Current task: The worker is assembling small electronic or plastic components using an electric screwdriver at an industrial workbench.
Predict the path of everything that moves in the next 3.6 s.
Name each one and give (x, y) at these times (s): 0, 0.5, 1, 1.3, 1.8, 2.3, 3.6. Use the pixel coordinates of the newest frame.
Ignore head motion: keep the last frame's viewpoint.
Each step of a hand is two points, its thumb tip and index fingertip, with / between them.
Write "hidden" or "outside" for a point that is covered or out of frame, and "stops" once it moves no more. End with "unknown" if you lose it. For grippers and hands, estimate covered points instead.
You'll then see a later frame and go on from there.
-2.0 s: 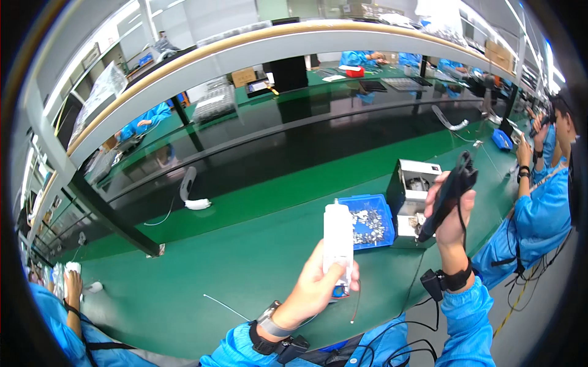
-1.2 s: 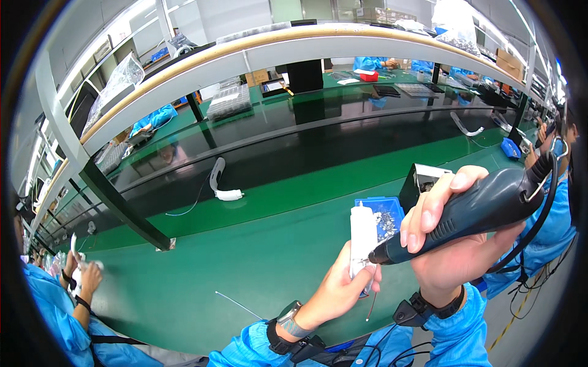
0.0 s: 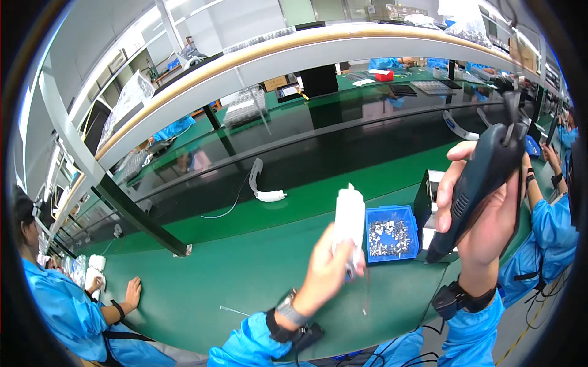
dark electric screwdriver: (478, 188) (429, 146) stops
curved white plastic housing with wire: (349, 229) (321, 159) (329, 164) stops
left hand: (350, 236)/(356, 230) (315, 177)/(313, 166) (326, 247)/(332, 241) (325, 247)/(333, 241) (323, 245)/(330, 240) (316, 251)/(317, 246) (316, 255)/(317, 250)
right hand: (529, 160)/(452, 149) (416, 241)/(415, 235) (384, 246)/(383, 243) (388, 235)/(388, 235) (347, 251)/(343, 246) (323, 250)/(320, 250) (321, 256)/(321, 255)

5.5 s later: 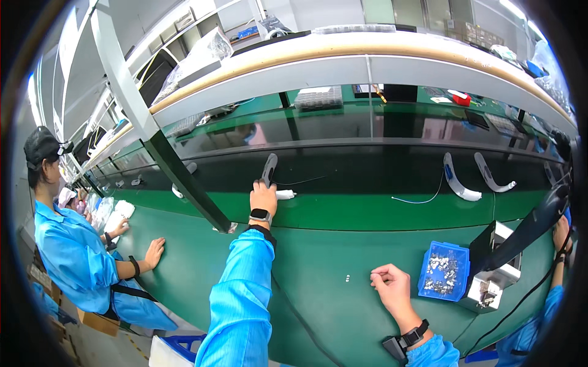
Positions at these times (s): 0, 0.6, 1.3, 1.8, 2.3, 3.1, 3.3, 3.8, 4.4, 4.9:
dark electric screwdriver: (531, 229) (531, 229) (531, 229) (531, 229) (531, 229) (531, 229) (531, 229) (531, 229) (531, 229) (555, 270)
curved white plastic housing with wire: (270, 182) (297, 189) (299, 253) (302, 258) (336, 287) (418, 317) (419, 317) (427, 314) (441, 324) (474, 315)
small metal clip: (348, 277) (348, 277) hidden hidden (376, 258) (408, 306) (409, 306) (412, 306) hidden hidden
left hand: (274, 197)/(273, 185) (298, 192)/(294, 191) (286, 224)/(313, 232) (298, 230)/(323, 231) (340, 256)/(362, 253) (396, 286)/(412, 272) (397, 288)/(412, 270) (402, 291)/(414, 271) (408, 294)/(421, 290) (426, 296)/(438, 296)
right hand: (374, 274)/(375, 273) (437, 273)/(437, 269) (353, 277)/(353, 274) (354, 276)/(355, 272) (380, 259)/(380, 256) (413, 303)/(420, 300) (413, 306)/(420, 300) (416, 310)/(421, 302) (498, 291)/(530, 266) (536, 254)/(536, 247)

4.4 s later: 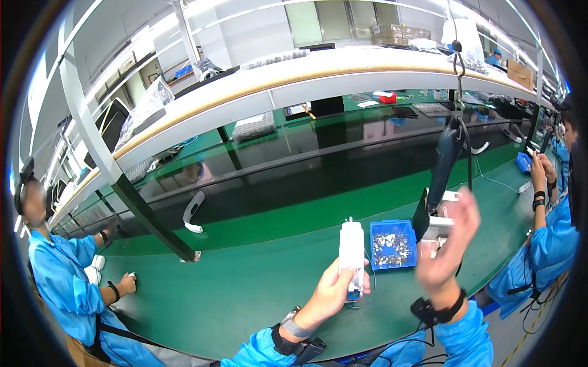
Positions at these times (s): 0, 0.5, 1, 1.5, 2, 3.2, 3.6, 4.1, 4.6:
dark electric screwdriver: (444, 167) (478, 198) (475, 227) (470, 227) (449, 195) (421, 210) (424, 210) (420, 216) (410, 226)
curved white plastic housing with wire: (352, 257) (369, 256) (359, 257) (362, 258) (372, 266) stops
left hand: (350, 265)/(363, 261) (367, 263)/(380, 261) (356, 262)/(371, 261) (360, 262)/(374, 260) (367, 267)/(383, 268) (370, 268)/(384, 266) (369, 267)/(385, 263) (373, 265)/(383, 266) (371, 267)/(383, 270)
right hand: (425, 235)/(447, 204) (459, 196)/(458, 191) (457, 224)/(464, 212) (456, 224)/(462, 213) (424, 199)/(433, 157) (483, 192)/(403, 186) (488, 193)/(404, 187) (484, 204)/(402, 195) (471, 210)/(385, 210)

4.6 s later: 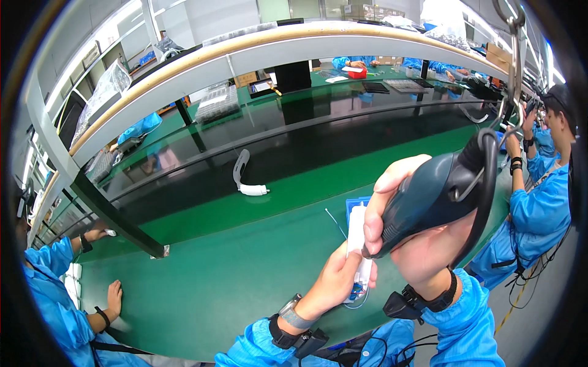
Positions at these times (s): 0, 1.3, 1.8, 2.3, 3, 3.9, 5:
dark electric screwdriver: (427, 200) (464, 209) (460, 204) (465, 203) (489, 204) (462, 212) (431, 206)
left hand: (360, 248)/(372, 250) (360, 255)/(368, 241) (362, 256)/(371, 244) (362, 256)/(371, 244) (377, 269)/(378, 250) (375, 266)/(376, 244) (374, 264)/(371, 243)
right hand: (492, 180)/(388, 181) (492, 220)/(455, 190) (489, 212)/(451, 185) (491, 212)/(454, 183) (550, 198)/(495, 159) (523, 205)/(463, 174) (497, 200)/(404, 180)

